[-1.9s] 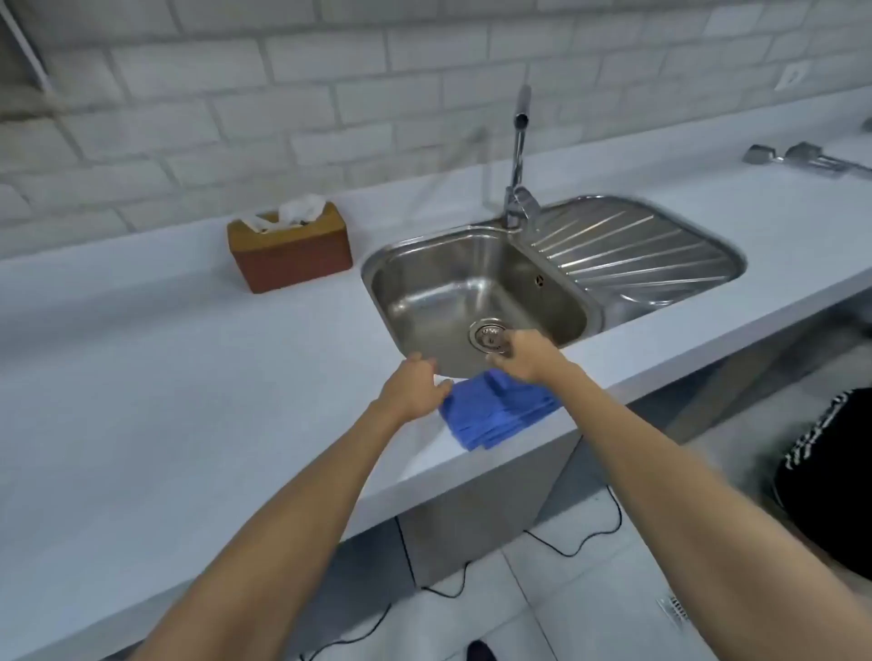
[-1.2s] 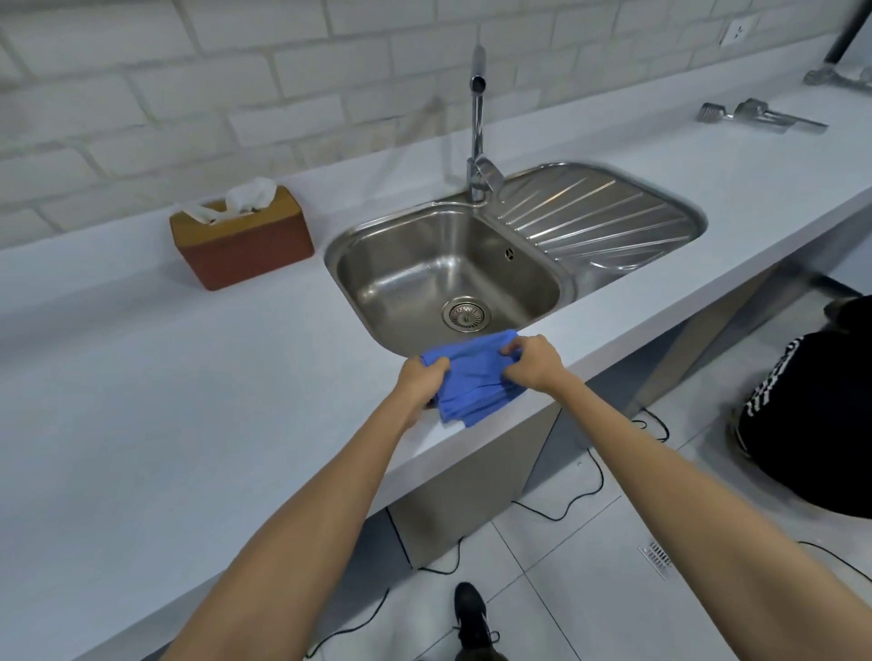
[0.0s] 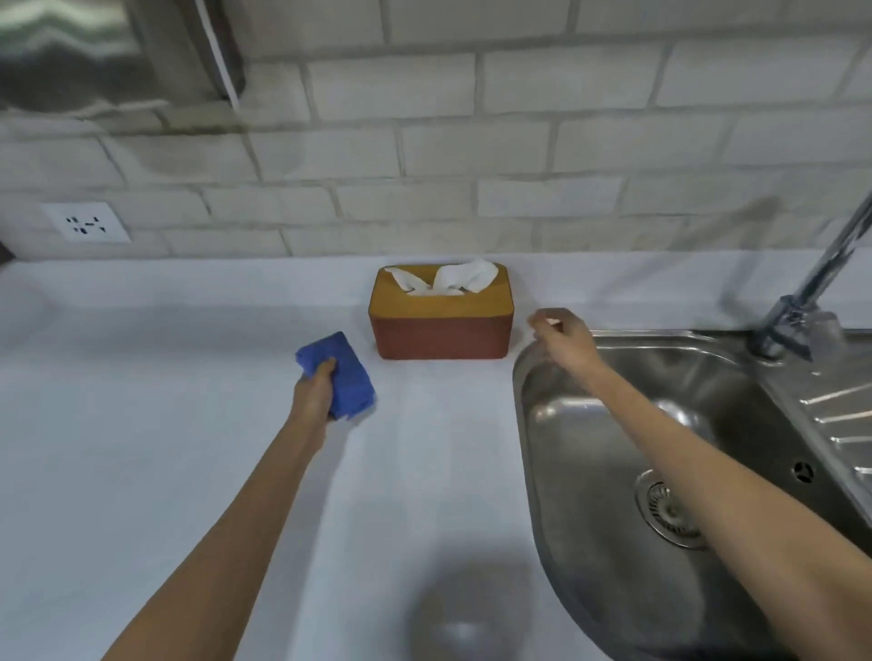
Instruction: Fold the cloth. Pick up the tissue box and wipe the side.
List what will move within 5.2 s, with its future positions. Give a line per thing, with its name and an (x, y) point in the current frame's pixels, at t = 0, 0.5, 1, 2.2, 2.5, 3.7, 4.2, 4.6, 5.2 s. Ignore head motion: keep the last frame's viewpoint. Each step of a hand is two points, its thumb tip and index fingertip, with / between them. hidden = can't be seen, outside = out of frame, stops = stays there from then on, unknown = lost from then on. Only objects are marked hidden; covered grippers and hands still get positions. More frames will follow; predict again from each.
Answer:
blue cloth: (341, 373) (360, 318) (344, 357) (341, 376) (357, 369) (366, 388) (375, 384) (393, 382) (382, 370)
red tissue box with wooden lid: (441, 313) (442, 311) (441, 365) (447, 380) (454, 379) (452, 371) (449, 369) stops
left hand: (333, 363)/(352, 369) (362, 311)/(373, 328) (344, 328)/(351, 357) (344, 333)/(357, 352) (367, 374)/(338, 334) (375, 406)/(375, 369) (376, 412)/(394, 387) (403, 415)/(422, 390) (392, 393)/(404, 369)
right hand: (529, 315)/(533, 316) (497, 313)/(500, 302) (508, 339)/(514, 352) (506, 430)/(515, 335) (509, 426)/(517, 342) (506, 417)/(519, 335) stops

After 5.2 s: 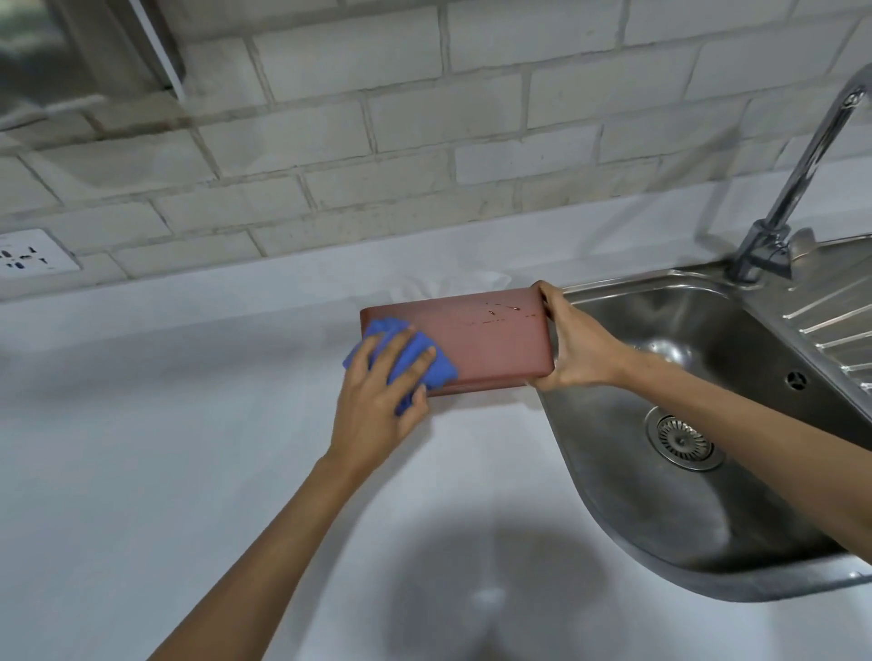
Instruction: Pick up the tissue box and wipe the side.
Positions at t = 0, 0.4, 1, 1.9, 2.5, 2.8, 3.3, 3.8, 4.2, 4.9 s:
blue cloth: (399, 357) (410, 364) (428, 365) (439, 352) (382, 350) (474, 345) (455, 361) (441, 361) (516, 338) (403, 432)
red tissue box with wooden lid: (458, 341) (457, 339) (456, 344) (448, 345) (449, 347) (442, 349) (444, 348) (443, 350) (442, 349) (437, 381)
left hand: (415, 378)/(420, 352) (422, 394)/(438, 365) (442, 393)/(456, 367) (464, 363)/(447, 332) (409, 347)/(386, 325) (499, 353)/(479, 323) (483, 366)/(464, 339) (467, 364)/(447, 335) (547, 348)/(530, 313) (433, 401)/(399, 412)
right hand: (525, 382)/(526, 296) (523, 382)/(523, 296) (522, 384)/(522, 297) (515, 387)/(516, 299) (514, 388)/(513, 310) (515, 389)/(513, 302) (514, 389)/(511, 299) (511, 390)/(508, 300) (514, 372)/(502, 309) (458, 449)/(452, 403)

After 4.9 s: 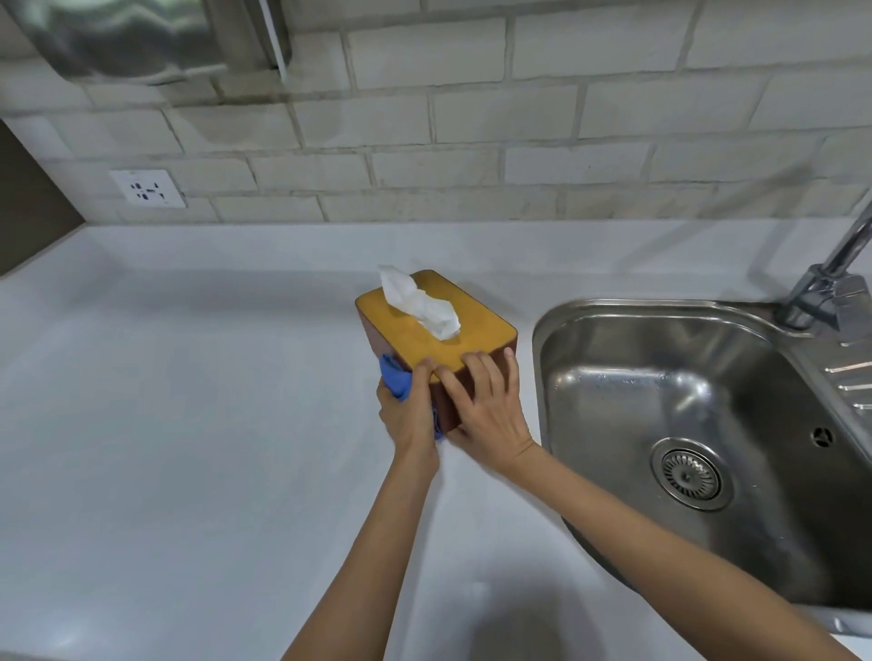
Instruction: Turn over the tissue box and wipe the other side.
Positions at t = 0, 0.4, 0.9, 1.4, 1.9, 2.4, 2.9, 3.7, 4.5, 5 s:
blue cloth: (399, 382) (390, 381) (371, 329) (405, 388) (370, 357) (374, 362) (376, 351) (381, 319) (389, 336) (388, 318)
red tissue box with wooden lid: (437, 345) (435, 347) (436, 329) (434, 325) (441, 329) (464, 347) (479, 357) (481, 335) (481, 344) (483, 342)
left hand: (429, 359)/(401, 367) (409, 376)/(394, 371) (386, 333)/(377, 326) (397, 366)/(389, 368) (374, 339)/(373, 351) (374, 326)/(381, 348) (391, 329)/(387, 341) (344, 291)/(394, 285) (395, 337)/(367, 307) (411, 326)/(395, 288)
right hand: (445, 410)/(444, 362) (432, 426)/(439, 381) (502, 253)/(508, 259) (474, 233)/(469, 254) (518, 272)/(502, 272) (544, 306)/(538, 289) (555, 293)/(549, 309) (549, 278)/(512, 306) (543, 290)/(511, 313) (541, 292)/(513, 313)

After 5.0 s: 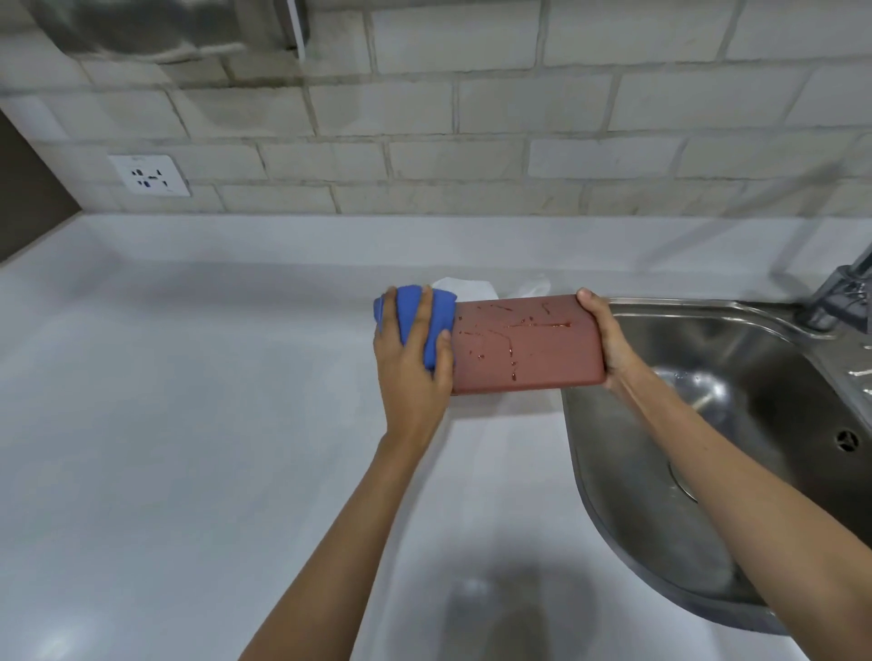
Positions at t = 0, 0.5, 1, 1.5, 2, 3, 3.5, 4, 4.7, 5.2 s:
blue cloth: (417, 319) (427, 328) (437, 329) (450, 344) (486, 363) (444, 340) (447, 331) (466, 319) (473, 299) (537, 334)
red tissue box with wooden lid: (510, 343) (508, 341) (502, 340) (495, 340) (489, 337) (490, 339) (490, 337) (482, 334) stops
left hand: (441, 327)/(424, 288) (455, 343)/(449, 307) (467, 344)/(459, 313) (478, 360)/(477, 328) (508, 386)/(510, 351) (464, 354)/(464, 322) (468, 346)/(465, 319) (488, 331)/(484, 305) (494, 304)/(488, 276) (560, 356)/(565, 323)
right hand: (573, 293)/(540, 313) (569, 292)/(539, 309) (559, 295)/(542, 314) (560, 294)/(538, 312) (555, 294)/(534, 317) (553, 298)/(539, 320) (554, 296)/(540, 321) (549, 297)/(538, 324) (548, 361)/(560, 316) (529, 379)/(562, 320)

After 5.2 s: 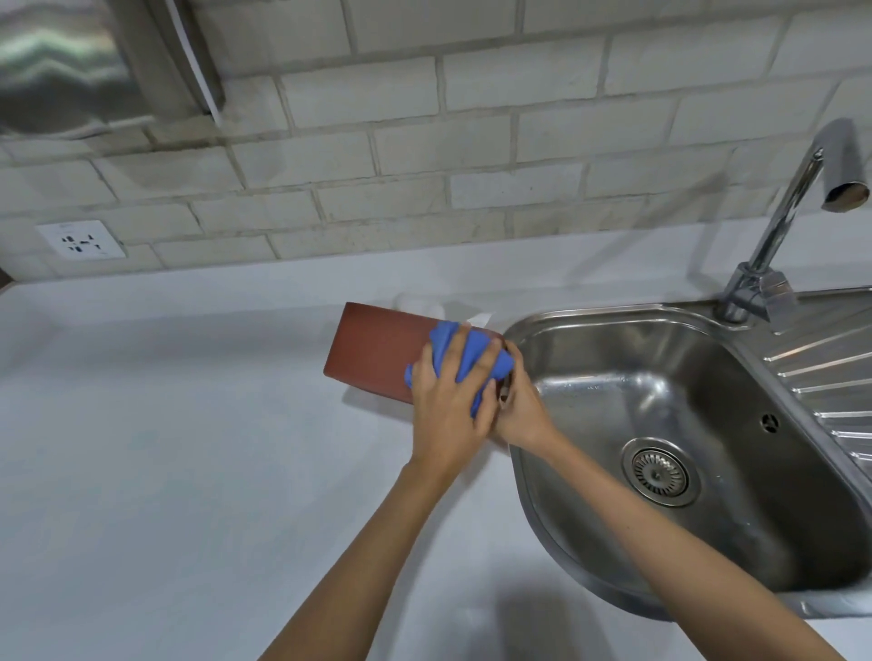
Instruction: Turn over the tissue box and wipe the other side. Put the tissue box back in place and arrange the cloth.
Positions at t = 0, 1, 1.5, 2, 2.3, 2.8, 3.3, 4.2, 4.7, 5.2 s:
blue cloth: (462, 358) (382, 376) (388, 377) (470, 438) (533, 451) (616, 457) (657, 620) (673, 633) (673, 633) hidden
red tissue box with wooden lid: (417, 360) (427, 361) (436, 361) (438, 362) (438, 362) (438, 362) (438, 362) (438, 362) (433, 345) (419, 312)
left hand: (484, 377)/(488, 345) (403, 362)/(379, 356) (403, 367)/(385, 378) (458, 430)/(478, 433) (536, 408)/(522, 433) (585, 421)/(596, 436) (611, 645)/(626, 651) (446, 403)/(444, 427) (418, 369)/(415, 385) (359, 314)/(327, 314)
right hand: (463, 401)/(494, 341) (441, 432)/(467, 356) (453, 419)/(461, 371) (479, 430)/(488, 407) (542, 455)/(536, 430) (706, 481)/(689, 486) (737, 618)/(747, 631) (573, 416)/(578, 419) (500, 297)/(506, 300) (467, 295)/(491, 281)

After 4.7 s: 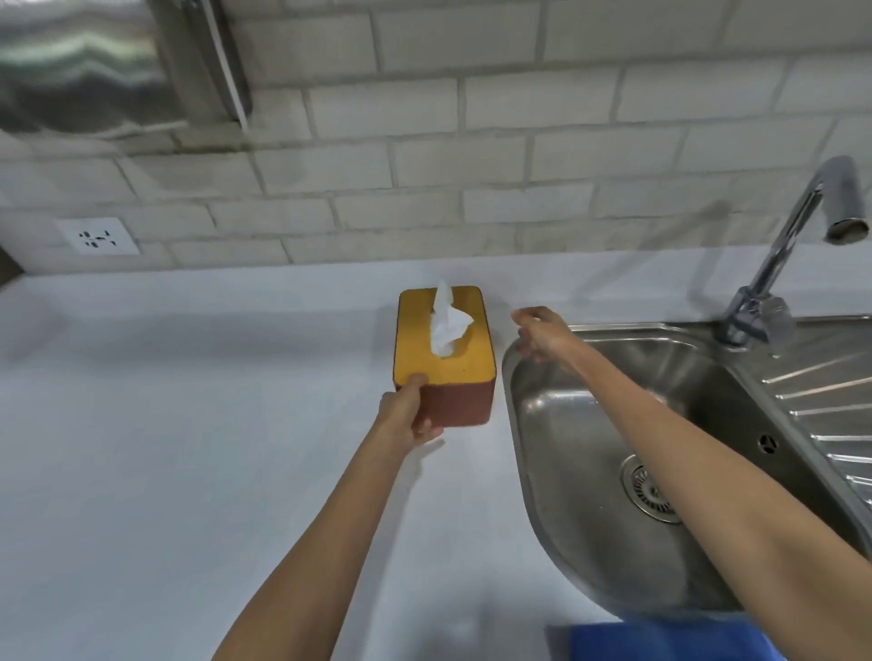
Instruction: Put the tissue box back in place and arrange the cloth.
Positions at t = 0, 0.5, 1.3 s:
red tissue box with wooden lid: (444, 354) (429, 321) (433, 300)
left hand: (429, 377)/(423, 393) (371, 321)/(338, 320) (370, 247)/(371, 266)
right hand: (511, 310)/(516, 313) (477, 307)/(500, 293) (467, 314)/(498, 300)

